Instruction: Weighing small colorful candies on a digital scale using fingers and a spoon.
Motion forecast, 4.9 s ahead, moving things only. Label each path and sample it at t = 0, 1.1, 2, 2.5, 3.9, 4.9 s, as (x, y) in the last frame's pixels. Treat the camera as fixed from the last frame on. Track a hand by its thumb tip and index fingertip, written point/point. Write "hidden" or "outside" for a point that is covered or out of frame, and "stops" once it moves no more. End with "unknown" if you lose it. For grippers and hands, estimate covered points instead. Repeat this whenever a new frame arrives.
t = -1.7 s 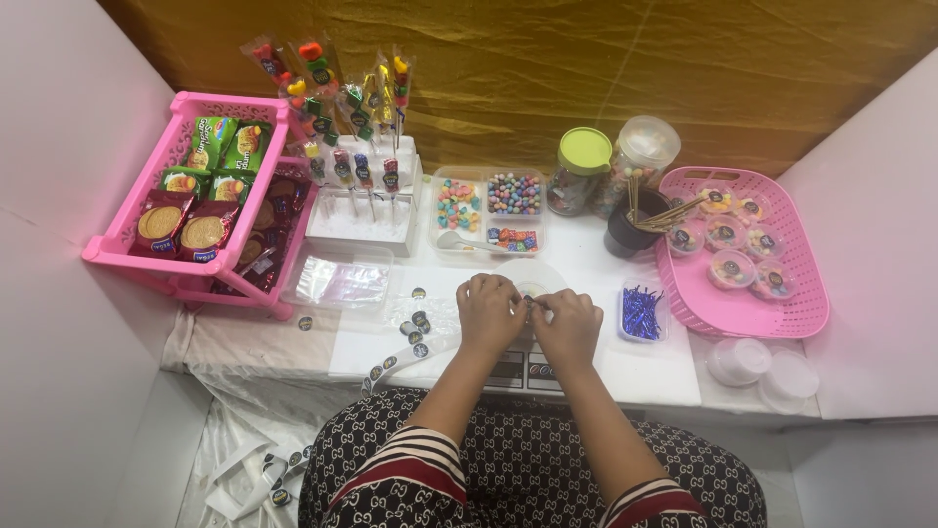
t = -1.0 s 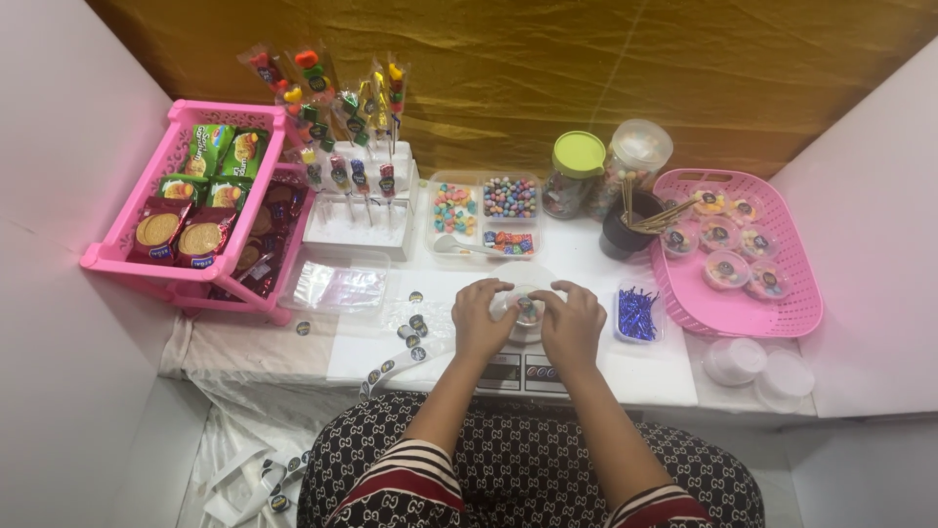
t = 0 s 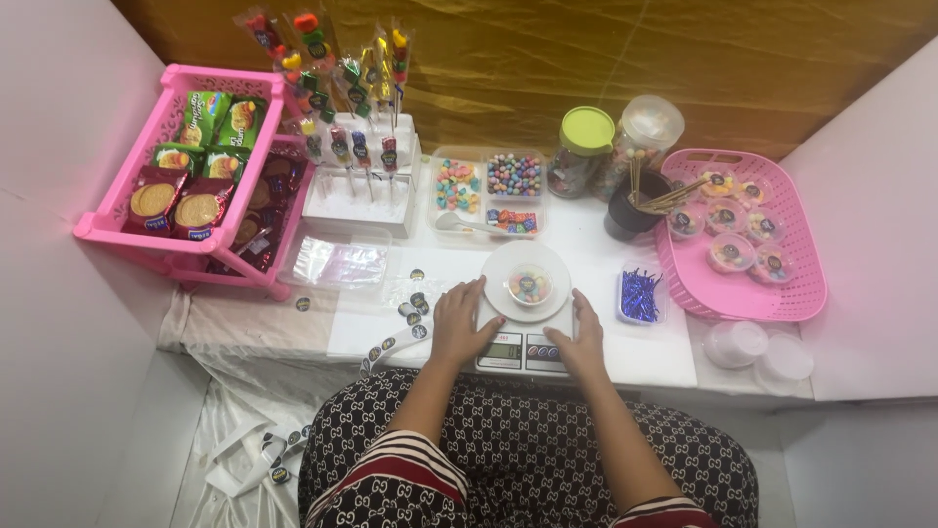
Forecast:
lidded clear cup filled with candies: (529, 287) (529, 287) (529, 287) (529, 287) (529, 287) (709, 252)
round black sticker: (528, 285) (528, 285) (528, 285) (528, 285) (528, 285) (706, 251)
right hand: (545, 329)/(574, 290) (534, 349)/(566, 293) (533, 348)/(561, 294) (534, 349)/(564, 294) (557, 300)/(564, 286) (725, 264)/(736, 256)

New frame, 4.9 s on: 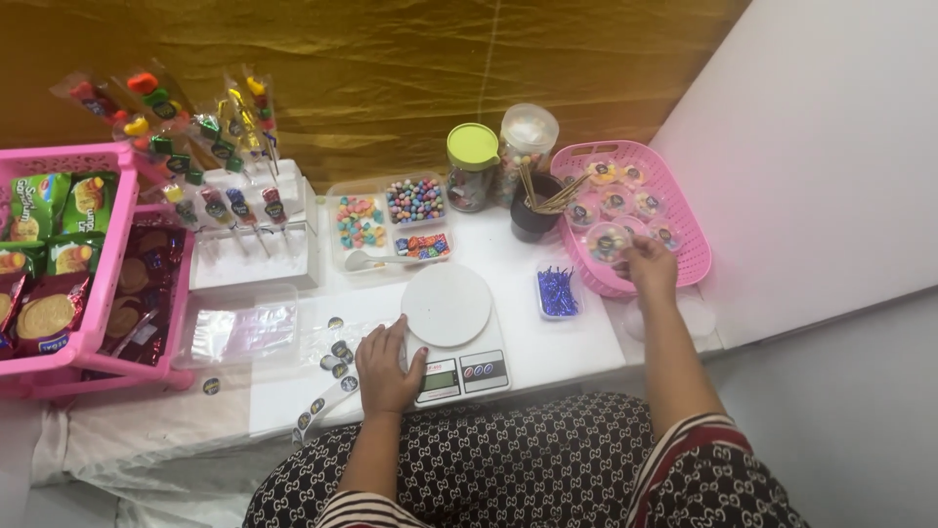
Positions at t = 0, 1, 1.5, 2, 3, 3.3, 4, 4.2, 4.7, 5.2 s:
open clear plastic cup: (653, 319) (653, 319) (658, 312) (674, 298) (455, 315) (451, 318) (448, 310) stops
small plastic spoon: (374, 261) (374, 261) (374, 261) (374, 261) (374, 261) (374, 261) (396, 234) (469, 197) (452, 201) (449, 206)
left hand: (426, 349)/(405, 317) (430, 345)/(409, 315) (429, 345)/(409, 315) (424, 349)/(405, 318) (443, 374)/(400, 317) (439, 364)/(399, 317) (428, 356)/(393, 315) stops
right hand: (624, 250)/(632, 241) (655, 290)/(661, 280) (655, 318)/(668, 288) (663, 298)/(683, 277) (466, 297)/(459, 298) (442, 277)/(452, 263) (422, 237)/(418, 223) (467, 201)/(467, 192) (452, 196)/(455, 199) (453, 206)/(448, 200)

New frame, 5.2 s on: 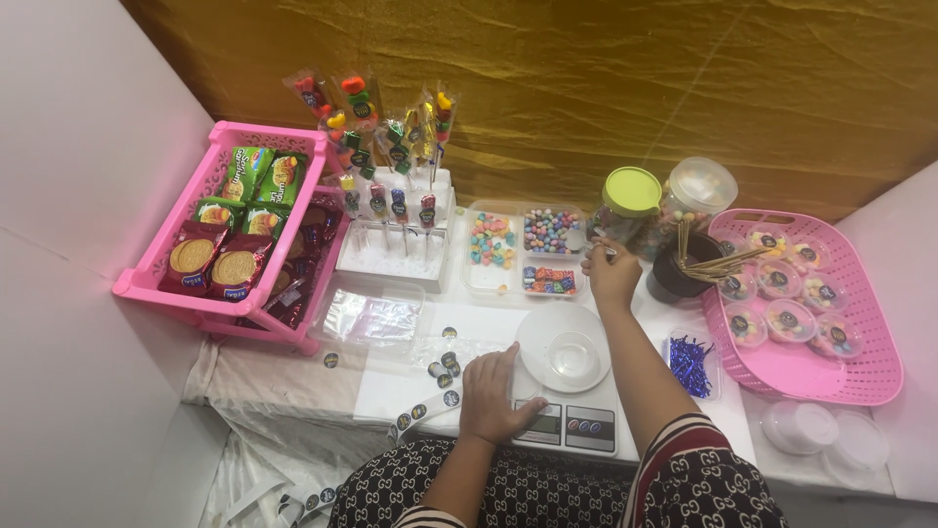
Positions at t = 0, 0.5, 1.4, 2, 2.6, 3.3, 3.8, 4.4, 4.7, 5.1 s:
small plastic spoon: (586, 245) (585, 245) (595, 347) (577, 367) (598, 308) (586, 249) stops
right hand: (599, 249)/(594, 241) (609, 252)/(605, 245) (627, 358)/(617, 349) (599, 382)/(587, 373) (624, 329)/(616, 317) (608, 250)/(601, 243) (615, 250)/(608, 242) (610, 248)/(606, 242) (605, 250)/(600, 244) (613, 250)/(607, 243)

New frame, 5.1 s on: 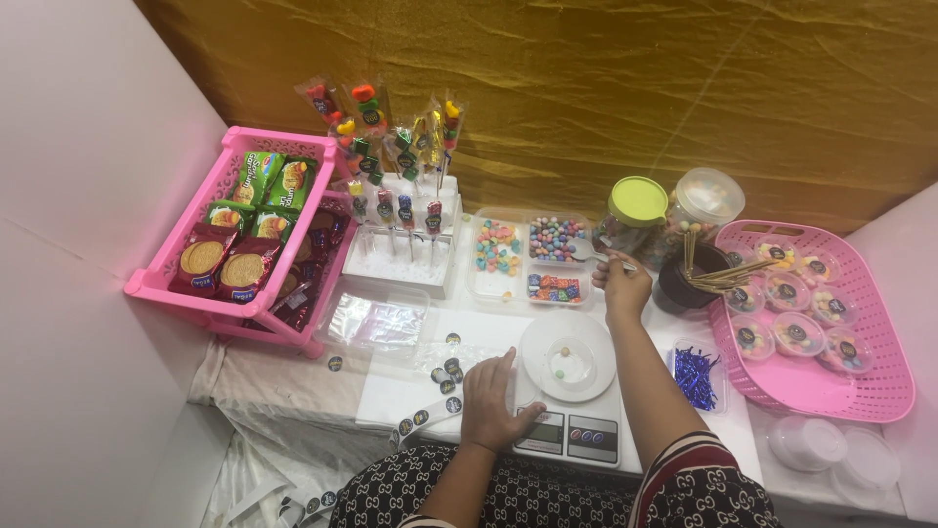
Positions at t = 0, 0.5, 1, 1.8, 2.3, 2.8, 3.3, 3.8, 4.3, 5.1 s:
small plastic spoon: (592, 254) (592, 251) (604, 264) (578, 380) (580, 380) (578, 372) (608, 288) (579, 252) (579, 250) (593, 245)
right hand: (615, 258)/(608, 251) (616, 257)/(611, 249) (635, 273)/(629, 263) (595, 394)/(584, 383) (600, 395)/(591, 383) (595, 390)/(584, 381) (625, 298)/(619, 285) (601, 256)/(596, 249) (597, 257)/(590, 250) (614, 250)/(610, 245)

